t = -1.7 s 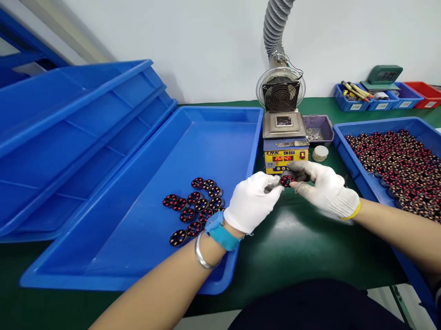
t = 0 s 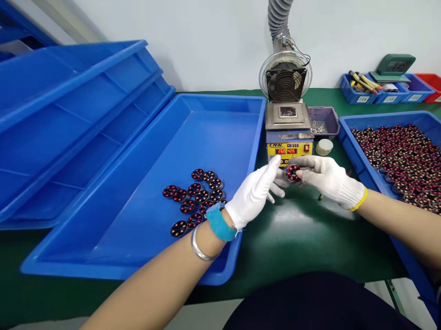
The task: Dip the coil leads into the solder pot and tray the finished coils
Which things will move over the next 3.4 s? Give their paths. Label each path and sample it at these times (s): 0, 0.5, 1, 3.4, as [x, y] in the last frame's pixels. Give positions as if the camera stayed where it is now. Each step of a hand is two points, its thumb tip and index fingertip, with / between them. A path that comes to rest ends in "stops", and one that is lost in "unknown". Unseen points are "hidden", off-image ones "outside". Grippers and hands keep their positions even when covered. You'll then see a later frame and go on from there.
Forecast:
left hand: [279, 160]/[290, 176] [285, 178]/[282, 174] [279, 181]/[274, 185] [248, 159]/[266, 158]
right hand: [296, 175]/[287, 162] [295, 182]/[292, 165] [290, 185]/[291, 169] unknown

